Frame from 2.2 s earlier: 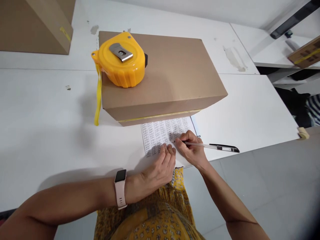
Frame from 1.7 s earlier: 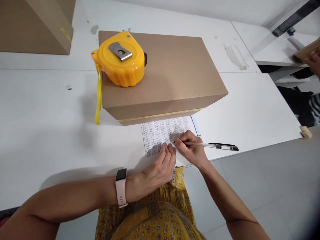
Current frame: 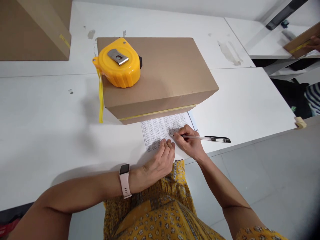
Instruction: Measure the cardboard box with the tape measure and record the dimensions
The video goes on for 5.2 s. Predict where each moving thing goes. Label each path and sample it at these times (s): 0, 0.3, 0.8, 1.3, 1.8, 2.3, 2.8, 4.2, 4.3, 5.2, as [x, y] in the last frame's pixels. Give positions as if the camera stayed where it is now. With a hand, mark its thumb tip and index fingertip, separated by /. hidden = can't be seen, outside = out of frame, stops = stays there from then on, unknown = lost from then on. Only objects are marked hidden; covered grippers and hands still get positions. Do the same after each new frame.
black and clear pen: [202, 138] [202, 137] [202, 137] [205, 136] [204, 136] [204, 136] [203, 137] [203, 133] [208, 133] [203, 128]
left hand: [170, 157]/[174, 143] [170, 157]/[174, 143] [170, 157]/[173, 142] [170, 157]/[174, 143] [170, 157]/[173, 143] [170, 157]/[174, 143] [169, 158]/[174, 144] [170, 156]/[174, 143] [169, 156]/[174, 143] [136, 74]/[114, 38]
right hand: [175, 133]/[181, 138] [175, 133]/[181, 138] [175, 133]/[181, 138] [176, 132]/[183, 137] [176, 132]/[182, 138] [176, 132]/[183, 137] [179, 132]/[183, 130] [176, 132]/[182, 136] [180, 130]/[184, 135] [208, 119]/[201, 113]

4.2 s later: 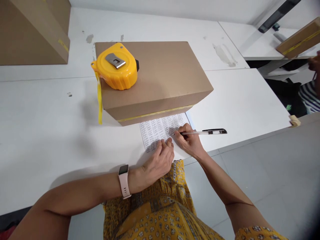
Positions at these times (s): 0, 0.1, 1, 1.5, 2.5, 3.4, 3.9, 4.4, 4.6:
yellow tape measure: [117, 67] [117, 67] [116, 67] [161, 172] [40, 80] [72, 72] [67, 62] [66, 60] [64, 67]
cardboard box with yellow tape: [152, 81] [152, 81] [152, 81] [152, 81] [152, 81] [156, 91] stops
left hand: [168, 157]/[172, 144] [168, 157]/[173, 144] [134, 77]/[112, 44] [168, 196]/[173, 167] outside/[26, 62] [36, 49]/[68, 62] [29, 25]/[64, 45] [29, 23]/[63, 43] [37, 62]/[67, 56]
right hand: [174, 133]/[180, 136] [178, 130]/[183, 135] [206, 119]/[199, 113] [197, 167]/[174, 163] [229, 55]/[224, 72] [185, 53]/[180, 68] [182, 55]/[181, 66] [182, 55]/[186, 70] [191, 42]/[196, 60]

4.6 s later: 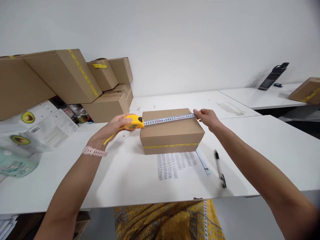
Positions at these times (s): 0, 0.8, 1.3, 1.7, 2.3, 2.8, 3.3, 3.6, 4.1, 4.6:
yellow tape measure: [134, 122] [192, 163] [151, 166] [134, 144] [167, 168] [167, 166] [170, 165] [169, 151] [170, 147] [169, 151]
cardboard box with yellow tape: [171, 131] [171, 131] [171, 131] [168, 128] [166, 115] [166, 115] [166, 114] [165, 116] stops
left hand: [135, 122]/[139, 119] [200, 160]/[193, 158] [161, 173]/[148, 152] [139, 143]/[134, 135] [174, 179]/[169, 158] [171, 175]/[169, 159] [178, 177]/[173, 161] [176, 160]/[169, 143] [175, 154]/[168, 136] [175, 162]/[169, 141]
right hand: [192, 108]/[198, 116] [168, 108]/[177, 111] [207, 97]/[198, 106] [189, 118]/[189, 114] [184, 99]/[177, 99] [180, 101]/[170, 95] [177, 101]/[168, 97] [177, 104]/[169, 98] [178, 104]/[169, 99] [177, 103]/[173, 96]

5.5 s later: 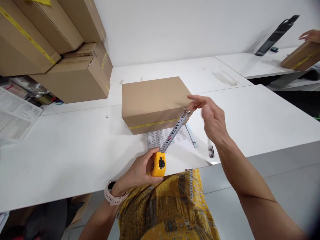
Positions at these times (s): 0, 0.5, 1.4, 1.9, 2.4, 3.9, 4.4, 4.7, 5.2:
yellow tape measure: [158, 164] [163, 172] [122, 145] stops
black and clear pen: [210, 147] [210, 147] [227, 144] [202, 148] [202, 148] [204, 145] [205, 145] stops
left hand: [162, 178]/[161, 151] [166, 189]/[158, 152] [146, 157]/[143, 142] [180, 172]/[178, 153] [179, 168]/[181, 155] stops
right hand: [196, 104]/[185, 99] [176, 151]/[172, 148] [218, 135]/[213, 129] [196, 138]/[185, 139] [179, 142]/[184, 144] [181, 143]/[187, 148] stops

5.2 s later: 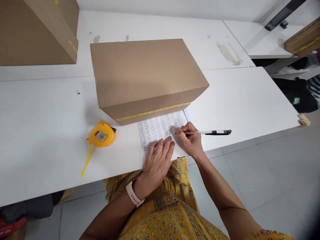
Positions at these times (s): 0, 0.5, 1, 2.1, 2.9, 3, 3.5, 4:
yellow tape measure: [102, 135] [102, 135] [102, 135] [102, 135] [106, 135] [105, 135] [151, 171] [65, 106]
left hand: [172, 156]/[173, 142] [171, 155]/[172, 142] [172, 155]/[173, 142] [172, 156]/[173, 142] [118, 136]/[105, 123] [115, 135]/[101, 122] [156, 182]/[154, 153] [74, 114]/[74, 83]
right hand: [177, 129]/[182, 135] [176, 129]/[182, 135] [177, 128]/[182, 135] [178, 128]/[183, 134] [215, 118]/[212, 107] [219, 117]/[217, 109] [177, 151]/[161, 155] [230, 57]/[223, 78]

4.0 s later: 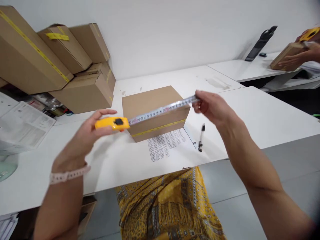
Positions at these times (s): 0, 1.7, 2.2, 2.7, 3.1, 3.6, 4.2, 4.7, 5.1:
yellow tape measure: [113, 124] [104, 110] [101, 111] [119, 159] [175, 149] [181, 152] [118, 146] [142, 145] [157, 154]
cardboard box with yellow tape: [155, 113] [155, 113] [155, 113] [155, 113] [155, 113] [155, 113] [150, 113] [149, 99] [149, 99]
left hand: [117, 126]/[117, 115] [104, 106]/[111, 105] [101, 107]/[109, 107] [118, 168]/[135, 146] [185, 141]/[179, 139] [187, 150]/[182, 144] [123, 144]/[117, 133] [146, 148]/[145, 133] [162, 158]/[160, 147]
right hand: [191, 93]/[194, 103] [167, 94]/[166, 98] [167, 95]/[169, 98] [167, 82]/[172, 89] [147, 88]/[150, 93] [146, 82]/[153, 89] [174, 96]/[172, 94] [161, 75]/[163, 81] [162, 76]/[153, 71]

